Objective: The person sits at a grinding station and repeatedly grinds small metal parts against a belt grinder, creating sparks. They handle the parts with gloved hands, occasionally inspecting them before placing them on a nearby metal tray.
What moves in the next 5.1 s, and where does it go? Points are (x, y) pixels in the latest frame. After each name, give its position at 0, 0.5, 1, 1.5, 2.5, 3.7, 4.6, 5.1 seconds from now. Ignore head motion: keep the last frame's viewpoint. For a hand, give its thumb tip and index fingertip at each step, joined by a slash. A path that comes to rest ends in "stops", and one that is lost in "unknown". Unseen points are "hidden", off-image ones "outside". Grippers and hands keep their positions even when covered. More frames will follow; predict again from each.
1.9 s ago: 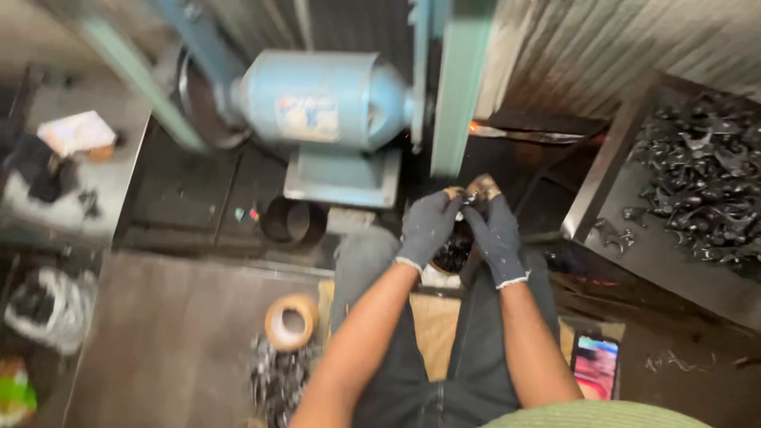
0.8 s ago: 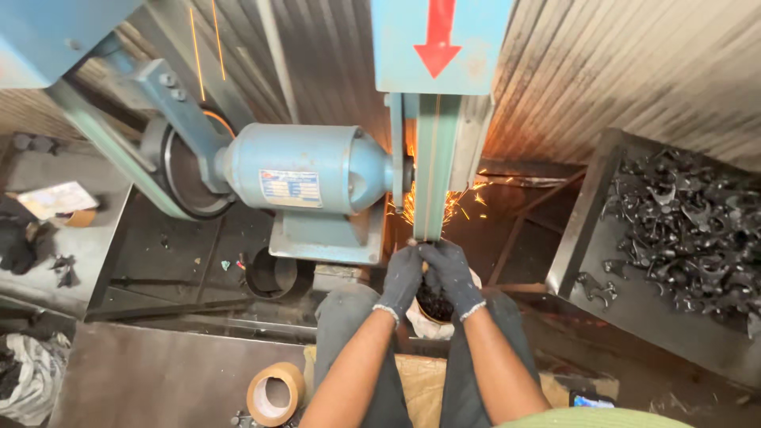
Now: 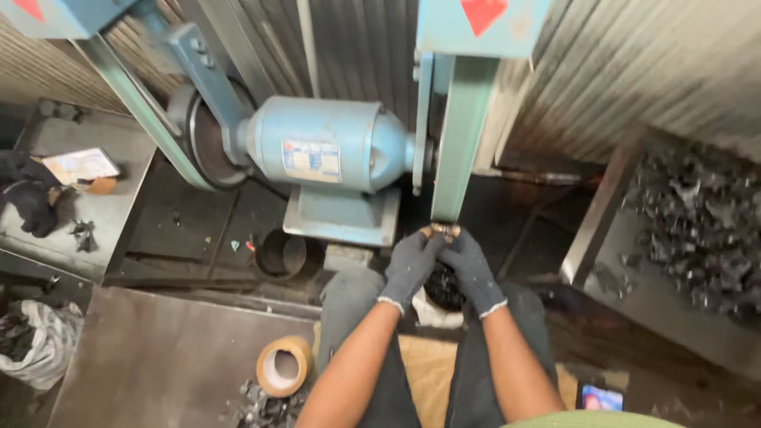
small forked metal part: (441, 232) (440, 236) (450, 244) (457, 225) (452, 268) (482, 243) (460, 251) (436, 233)
left hand: (439, 235)/(435, 228) (431, 243)/(432, 250) (446, 252)/(442, 261) (456, 235)/(464, 237) (455, 283)/(452, 270) (467, 248)/(470, 237) (454, 251)/(448, 245) (430, 235)/(434, 241)
right hand: (438, 250)/(436, 225) (435, 243)/(425, 234) (456, 252)/(455, 236) (468, 211)/(470, 206) (457, 291)/(470, 271) (485, 253)/(484, 243) (463, 259)/(459, 255) (444, 240)/(442, 242)

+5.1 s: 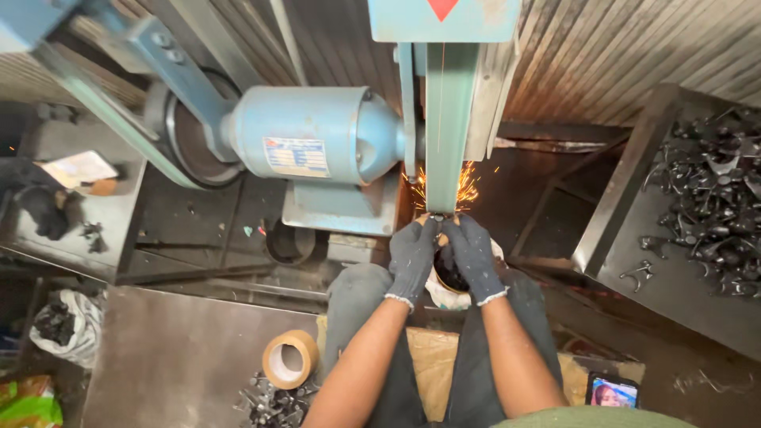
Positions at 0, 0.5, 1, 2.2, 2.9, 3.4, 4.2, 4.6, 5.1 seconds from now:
small forked metal part: (440, 219) (452, 224) (436, 220) (458, 224) (440, 223) (448, 224) (451, 235) (443, 223) (457, 231)
left hand: (433, 221)/(438, 227) (446, 230)/(441, 227) (432, 225)/(426, 229) (456, 222)/(449, 228) (435, 223)/(439, 231) (442, 235)/(439, 238) (443, 235)/(441, 242) (435, 226)/(441, 235) (448, 237)/(447, 246)
right hand: (449, 225)/(447, 227) (460, 225)/(456, 226) (448, 226)/(447, 229) (457, 240)/(460, 218) (437, 235)/(429, 222) (447, 246)/(441, 219) (441, 255)/(441, 223) (438, 232)/(431, 224) (462, 232)/(462, 216)

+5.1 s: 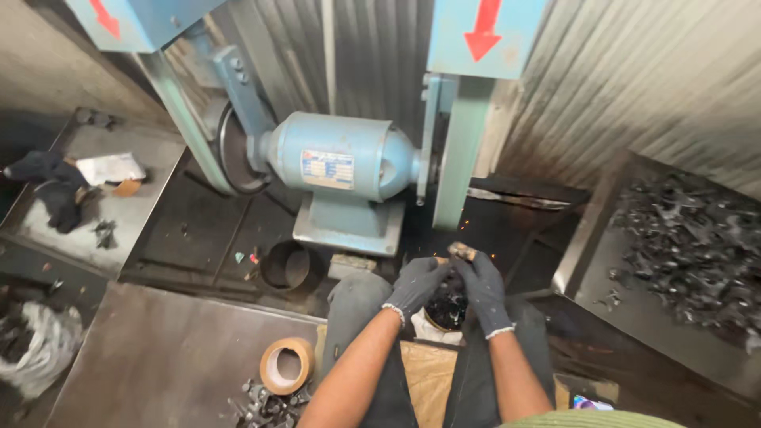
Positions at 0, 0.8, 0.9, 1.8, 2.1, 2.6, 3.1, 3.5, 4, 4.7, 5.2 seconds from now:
small forked metal part: (453, 258) (464, 248) (520, 254) hidden hidden hidden hidden hidden hidden hidden hidden
left hand: (445, 262)/(442, 272) (446, 259)/(446, 258) (449, 262)/(447, 255) (452, 307)/(448, 294) (460, 344)/(451, 338) (443, 368)/(439, 355) (438, 368)/(428, 355) (434, 379)/(427, 374) (429, 392)/(422, 385) (434, 392)/(426, 384) (442, 395)/(435, 387)
right hand: (458, 259)/(458, 245) (480, 251)/(482, 238) (517, 261)/(520, 257) (612, 416)/(618, 413) outside outside/(627, 426) outside outside outside outside (615, 312)/(639, 304)

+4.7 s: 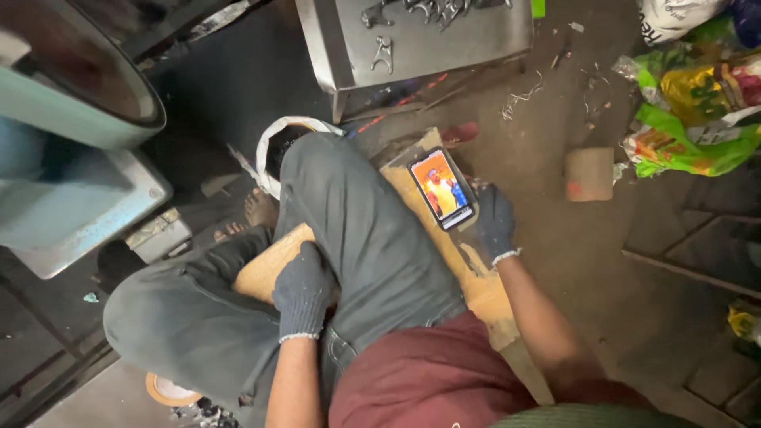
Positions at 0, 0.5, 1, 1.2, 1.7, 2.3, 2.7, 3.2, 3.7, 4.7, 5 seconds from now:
small forked metal part: (382, 53) (382, 53) (366, 57) (331, 82) (253, 223) (258, 223) (259, 222) (259, 219) (237, 228) (253, 220) (257, 218)
left hand: (319, 259)/(311, 258) (327, 256)/(318, 254) (321, 242)/(317, 239) (304, 227)/(286, 209) (249, 232)/(232, 213) (263, 234)/(241, 209) (265, 235)/(246, 210) (265, 233)/(245, 207) (243, 243)/(218, 220) (260, 229)/(240, 204) (262, 225)/(241, 202)
right hand: (485, 189)/(480, 189) (395, 57)/(409, 27) (367, 31)/(365, 17) (338, 60)/(334, 45) (266, 216)/(264, 205) (270, 221)/(269, 220) (270, 222)/(270, 221) (271, 221)/(270, 216) (251, 229)/(247, 226) (260, 223)/(261, 214) (265, 219)/(269, 211)

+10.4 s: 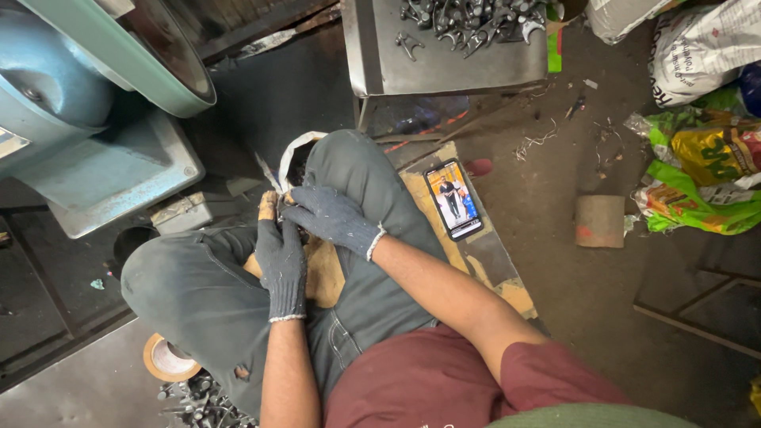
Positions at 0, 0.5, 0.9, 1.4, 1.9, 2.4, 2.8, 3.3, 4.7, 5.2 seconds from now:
small forked metal part: (279, 204) (281, 205) (281, 205) (280, 205) (281, 206) (280, 206) (281, 206) (282, 207) (284, 208) (240, 140)
left hand: (286, 214)/(267, 191) (287, 219)/(269, 195) (287, 216)/(269, 193) (286, 216)/(268, 191) (287, 216)/(268, 192) (287, 218)/(269, 195) (288, 214)/(269, 192) (289, 219)/(271, 195) (289, 217)/(271, 192) (232, 160)/(222, 153)
right hand: (288, 212)/(288, 201) (287, 212)/(290, 202) (287, 213)/(288, 201) (287, 212)/(290, 203) (287, 212)/(289, 202) (288, 214)/(289, 202) (288, 214)/(289, 201) (289, 213)/(289, 200) (289, 213)/(291, 207) (253, 150)/(253, 158)

